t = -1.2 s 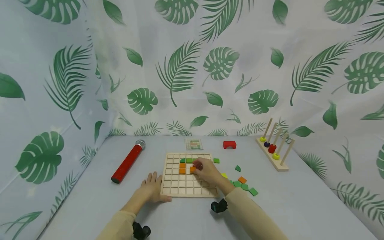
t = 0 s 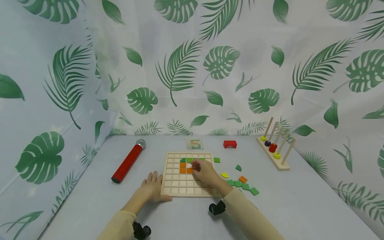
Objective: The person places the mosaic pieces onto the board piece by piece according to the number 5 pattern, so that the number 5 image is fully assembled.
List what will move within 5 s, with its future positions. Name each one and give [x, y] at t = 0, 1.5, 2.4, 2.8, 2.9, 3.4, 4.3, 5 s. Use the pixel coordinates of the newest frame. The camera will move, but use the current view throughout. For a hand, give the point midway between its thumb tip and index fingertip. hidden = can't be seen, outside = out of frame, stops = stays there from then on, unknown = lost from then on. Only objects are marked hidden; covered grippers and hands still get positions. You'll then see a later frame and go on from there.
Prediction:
orange square tile: [243, 179] hidden [244, 178] [239, 173] [236, 172] [224, 169] [202, 171] [196, 171]
right hand: [199, 167] [243, 170] [249, 176] [244, 171] [241, 169] [229, 166] [207, 168] [202, 168]

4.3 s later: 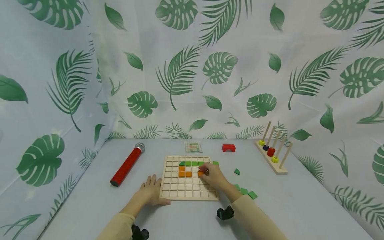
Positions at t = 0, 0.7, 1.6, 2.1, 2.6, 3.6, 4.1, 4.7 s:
yellow quarter-circle tile: [223, 179] [223, 179] [222, 178] [222, 178] [222, 177] [227, 176] [225, 173] [210, 170]
right hand: [206, 171] [201, 171] [221, 169] [228, 176] [225, 176] [231, 174] [229, 171] [215, 168]

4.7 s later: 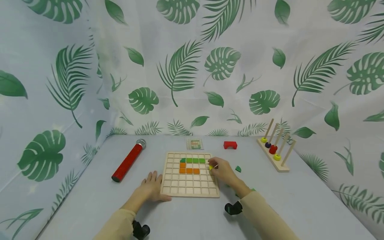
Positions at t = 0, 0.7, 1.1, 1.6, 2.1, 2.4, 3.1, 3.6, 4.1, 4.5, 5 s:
yellow quarter-circle tile: [211, 167] [201, 170] stops
green square tile: [237, 185] [237, 185] [237, 185] [237, 185] [237, 185] [237, 185] [237, 185] [237, 185] [232, 181] [224, 177] [212, 175]
right hand: [216, 165] [206, 168] [206, 168] [213, 164] [225, 160] [235, 162] [242, 181] [242, 183] [238, 178] [230, 174] [217, 173]

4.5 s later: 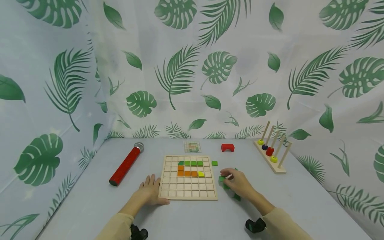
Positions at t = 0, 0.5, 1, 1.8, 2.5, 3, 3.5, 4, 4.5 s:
green square tile: [222, 179] [209, 177] [201, 180] stops
green square tile: [226, 187] [226, 187] [226, 187] [226, 187] [226, 187] [226, 187] [227, 185] [224, 181] [210, 180]
right hand: [228, 176] [215, 175] [207, 177] [208, 176] [225, 174] [232, 179] [232, 183] [230, 179] [217, 177]

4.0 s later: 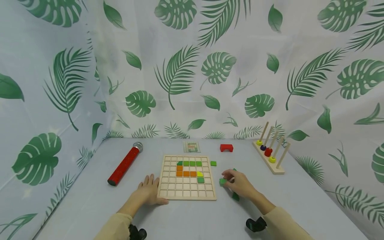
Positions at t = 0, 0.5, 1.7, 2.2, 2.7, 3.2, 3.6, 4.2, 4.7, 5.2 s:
green square tile: [223, 181] [209, 180] [201, 185] stops
green quarter-circle tile: [235, 196] [235, 196] [235, 196] [235, 196] [235, 196] [235, 196] [235, 196] [237, 198] [231, 195] [219, 189]
right hand: [229, 179] [216, 177] [208, 183] [213, 179] [235, 176] [248, 181] [241, 189] [242, 196] [236, 194] [224, 187]

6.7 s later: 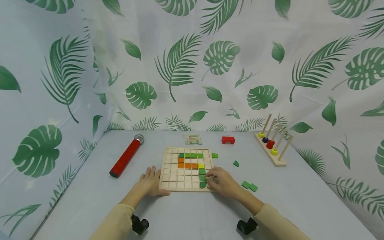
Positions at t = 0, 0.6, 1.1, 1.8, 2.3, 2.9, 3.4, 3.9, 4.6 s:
green square tile: [246, 185] [246, 185] [247, 185] [244, 184] [238, 181] [221, 177] [204, 180] [195, 185] [196, 185]
right hand: [213, 179] [238, 179] [251, 184] [249, 182] [244, 179] [226, 175] [210, 177] [201, 181] [203, 181]

